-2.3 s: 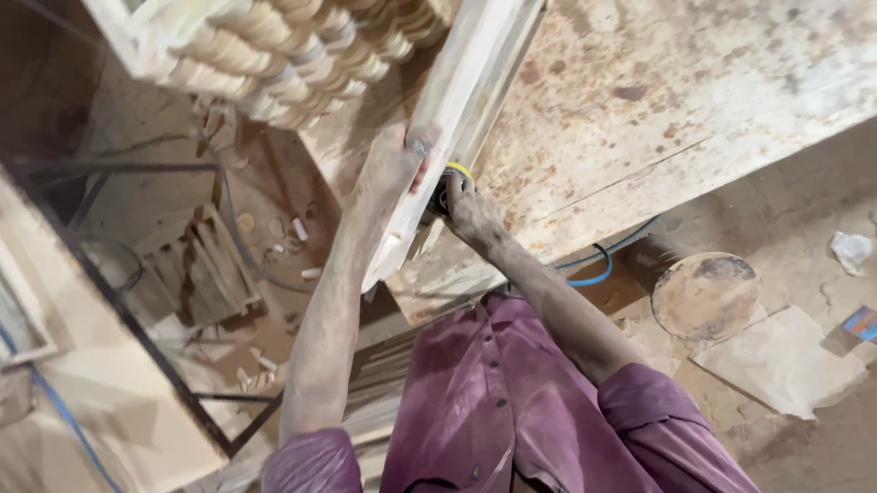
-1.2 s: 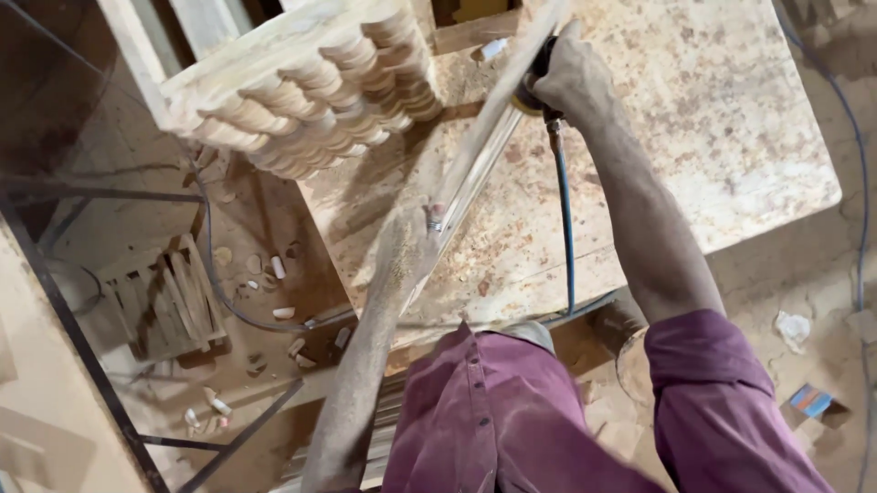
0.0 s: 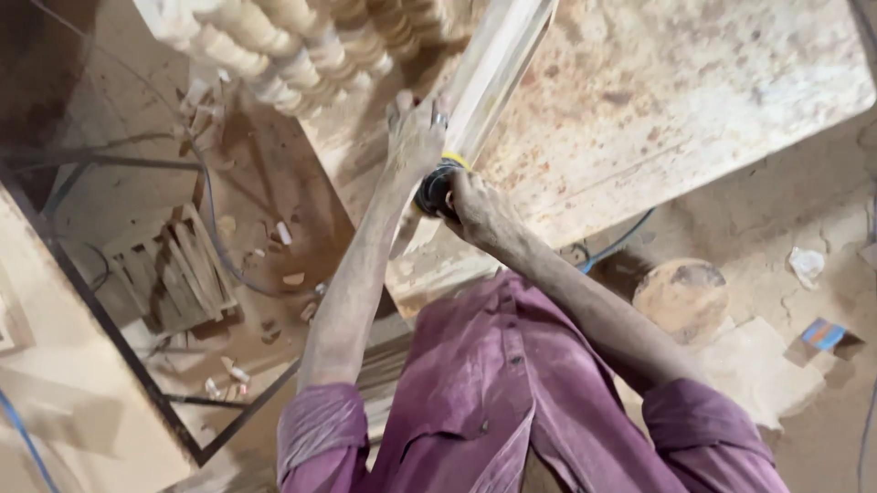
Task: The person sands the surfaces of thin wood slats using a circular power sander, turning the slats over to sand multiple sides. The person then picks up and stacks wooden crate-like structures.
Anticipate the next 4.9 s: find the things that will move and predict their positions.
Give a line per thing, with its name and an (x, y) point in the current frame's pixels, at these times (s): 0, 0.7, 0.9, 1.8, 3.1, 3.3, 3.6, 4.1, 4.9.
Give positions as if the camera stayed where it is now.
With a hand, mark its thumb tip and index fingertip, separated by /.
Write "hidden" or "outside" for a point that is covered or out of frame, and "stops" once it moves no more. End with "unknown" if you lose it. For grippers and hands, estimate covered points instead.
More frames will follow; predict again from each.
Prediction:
black and yellow circular power sander: (441, 188) (583, 27) (598, 105) outside outside outside outside outside outside
slatted wooden frame with scalloped edge: (480, 89) (520, 50) (540, 33) (578, 66) (574, 54) (441, 155) (308, 190) (374, 150) (556, 131)
left hand: (444, 101)/(441, 95) (501, 100)/(486, 63) (539, 63)/(519, 61) (475, 176)/(434, 156) (359, 186)/(383, 185) (327, 166)/(359, 172) (463, 145)/(460, 160) (554, 196)/(491, 170) (397, 174)/(420, 143)
right hand: (442, 206)/(459, 171) (579, 42)/outside (593, 112)/(634, 72) outside outside outside outside outside outside

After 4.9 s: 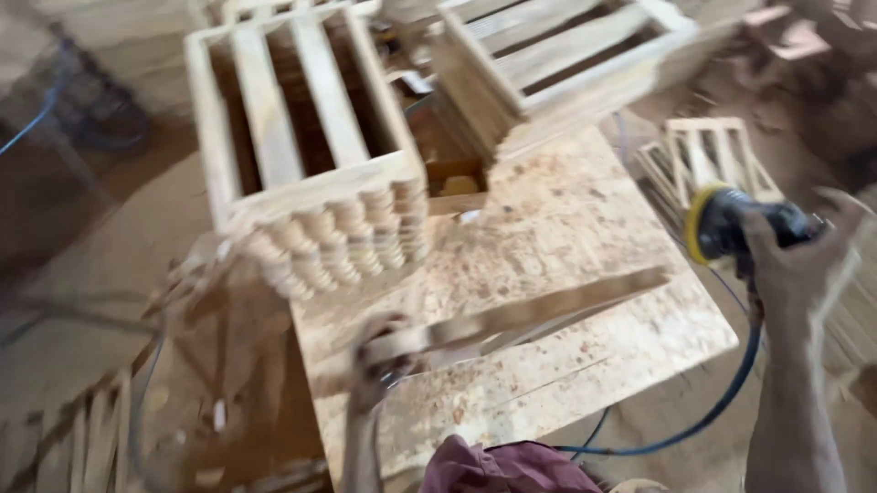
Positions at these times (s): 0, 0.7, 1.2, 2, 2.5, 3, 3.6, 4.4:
black and yellow circular power sander: (740, 227) (683, 256) (658, 260) (625, 237) (622, 236) (665, 254) (580, 272) (563, 249)
slatted wooden frame with scalloped edge: (507, 326) (475, 297) (483, 318) (477, 321) (482, 324) (499, 318) (473, 333) (482, 315)
left hand: (388, 343)/(407, 322) (576, 285)/(530, 263) (572, 297)/(530, 299) (559, 300)/(524, 292) (561, 305)/(528, 288) (551, 291)/(528, 291) (519, 316)/(479, 320) (520, 312)/(476, 311)
right hand: (754, 221)/(821, 203) (692, 240)/(726, 212) (656, 245)/(674, 227) (606, 241)/(624, 228) (614, 230)/(633, 224) (666, 223)/(666, 219) (588, 260)/(613, 220) (567, 244)/(591, 209)

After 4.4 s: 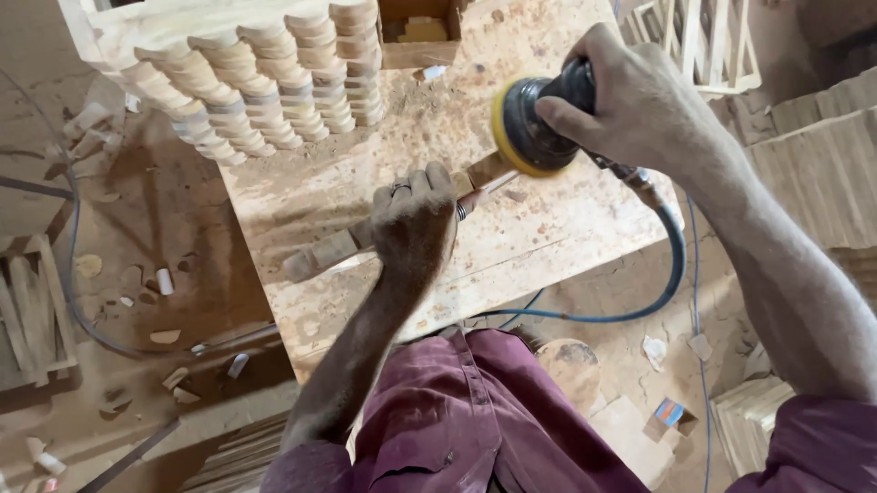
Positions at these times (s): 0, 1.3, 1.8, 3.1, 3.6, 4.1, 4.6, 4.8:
black and yellow circular power sander: (544, 120) (547, 113) (596, 117) (497, 152) (495, 143) (475, 133) (542, 121) (477, 159)
slatted wooden frame with scalloped edge: (438, 199) (445, 199) (466, 198) (432, 199) (438, 193) (439, 194) (467, 186) (432, 205)
left hand: (483, 197)/(432, 193) (479, 196)/(434, 188) (485, 203)/(439, 197) (434, 222)/(378, 223) (430, 226)/(375, 219) (428, 224)/(373, 220) (419, 216)/(377, 220) (401, 215)/(369, 223)
right hand: (550, 113)/(587, 67) (543, 89)/(565, 51) (600, 89)/(629, 61) (495, 152)/(520, 99) (484, 135)/(512, 95) (461, 117)/(484, 91) (537, 103)/(566, 70) (475, 155)/(504, 91)

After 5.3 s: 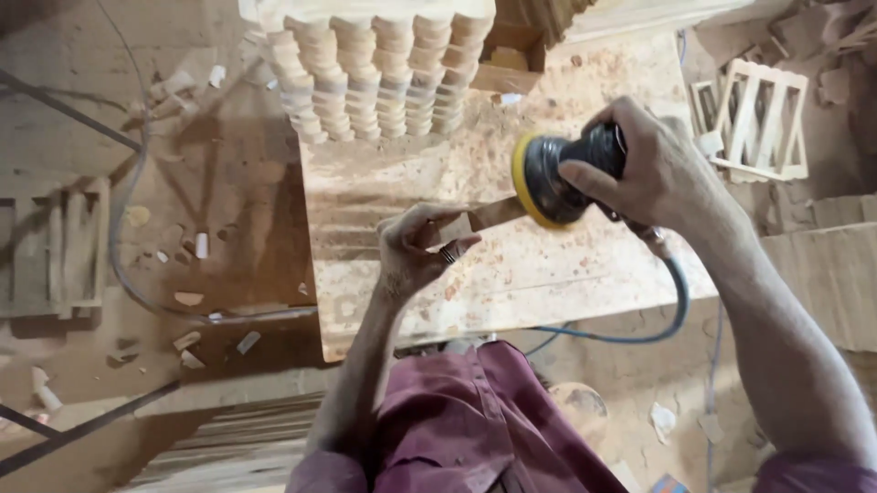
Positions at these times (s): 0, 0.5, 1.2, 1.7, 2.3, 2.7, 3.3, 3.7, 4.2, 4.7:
black and yellow circular power sander: (566, 175) (557, 176) (541, 175) (589, 163) (517, 185) (506, 190) (478, 194) (540, 205) (498, 191) (494, 165)
slatted wooden frame with scalloped edge: (510, 210) (512, 214) (512, 206) (543, 189) (550, 187) (561, 185) (568, 183) (508, 214) (475, 212) (484, 202)
left hand: (476, 237)/(458, 210) (471, 242)/(456, 215) (463, 237)/(449, 212) (461, 224)/(445, 201) (470, 235)/(456, 212) (469, 228)/(456, 210) (469, 233)/(453, 210) (472, 227)/(460, 206) (476, 229)/(464, 205) (473, 222)/(459, 197)
right hand: (569, 171)/(603, 129) (552, 181)/(586, 134) (533, 164)/(561, 136) (589, 139)/(616, 122) (515, 195)/(546, 132) (516, 183)/(536, 136) (470, 207)/(497, 151) (531, 215)/(570, 167) (488, 199)/(514, 153) (487, 160)/(512, 127)

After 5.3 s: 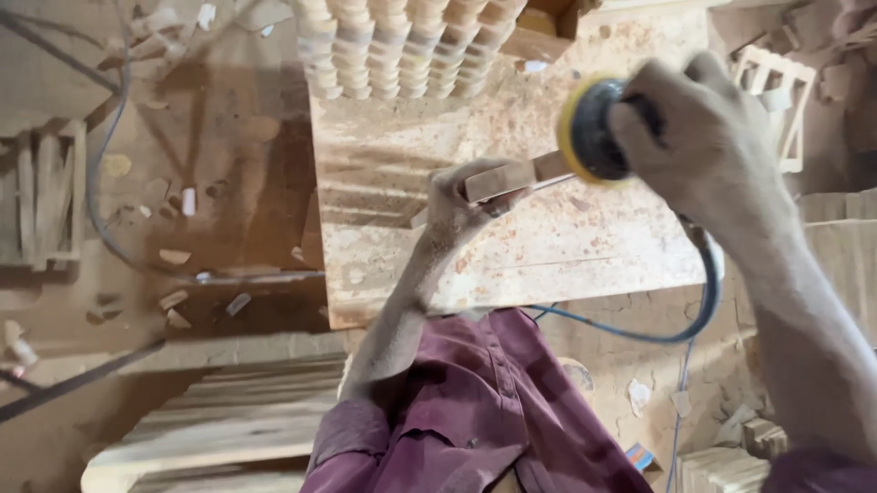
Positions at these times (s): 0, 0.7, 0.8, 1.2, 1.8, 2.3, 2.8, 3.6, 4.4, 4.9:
black and yellow circular power sander: (606, 129) (526, 159) (518, 159) (484, 150) (454, 165) (550, 136) (487, 146) (767, 124) (722, 136) (623, 233)
slatted wooden frame with scalloped edge: (555, 166) (708, 123) (703, 127) (700, 124) (677, 134) (577, 182) (613, 143) (608, 168) (609, 171) (623, 156)
left hand: (523, 187)/(514, 164) (516, 184)/(507, 165) (521, 177)/(512, 160) (526, 164)/(519, 147) (520, 172)/(514, 159) (522, 161)/(515, 150) (498, 167)/(496, 150) (518, 196)/(495, 180) (515, 196)/(489, 173) (505, 188)/(478, 167)
right hand: (622, 120)/(638, 104) (525, 163)/(549, 110) (518, 159)/(540, 107) (479, 165)/(498, 101) (421, 160)/(426, 105) (527, 153)/(565, 110) (474, 177)/(507, 157) (749, 92)/(787, 63) (741, 131)/(810, 95) (625, 226)/(669, 209)

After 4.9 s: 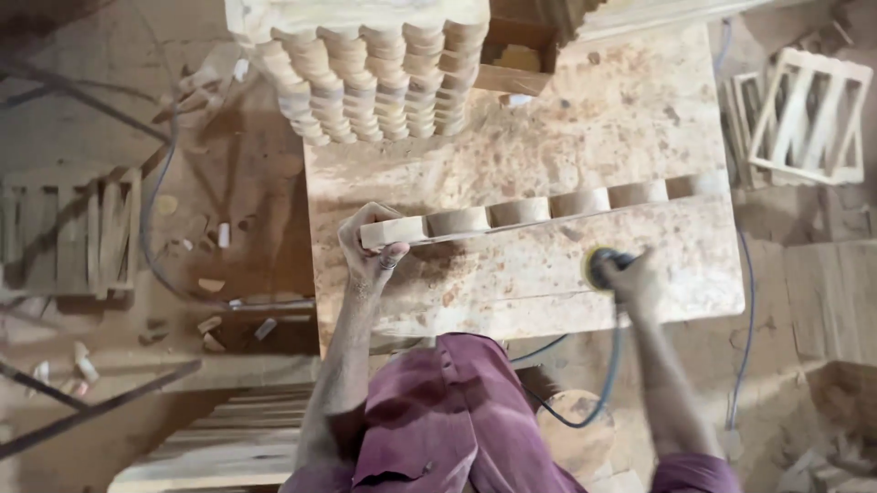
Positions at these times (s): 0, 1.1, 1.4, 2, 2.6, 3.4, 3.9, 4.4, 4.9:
black and yellow circular power sander: (610, 268) (559, 250) (559, 250) (559, 250) (559, 250) (559, 250) (559, 250) (559, 250) hidden
slatted wooden frame with scalloped edge: (541, 210) (561, 162) (487, 87) (396, 95) outside outside outside hidden hidden
left hand: (407, 249)/(397, 225) (288, 236)/(276, 187) (55, 439)/(84, 259) (271, 256)/(270, 239) outside outside/(235, 6) (362, 369)/(363, 368) (379, 446)/(373, 444) (331, 464)/(309, 485)

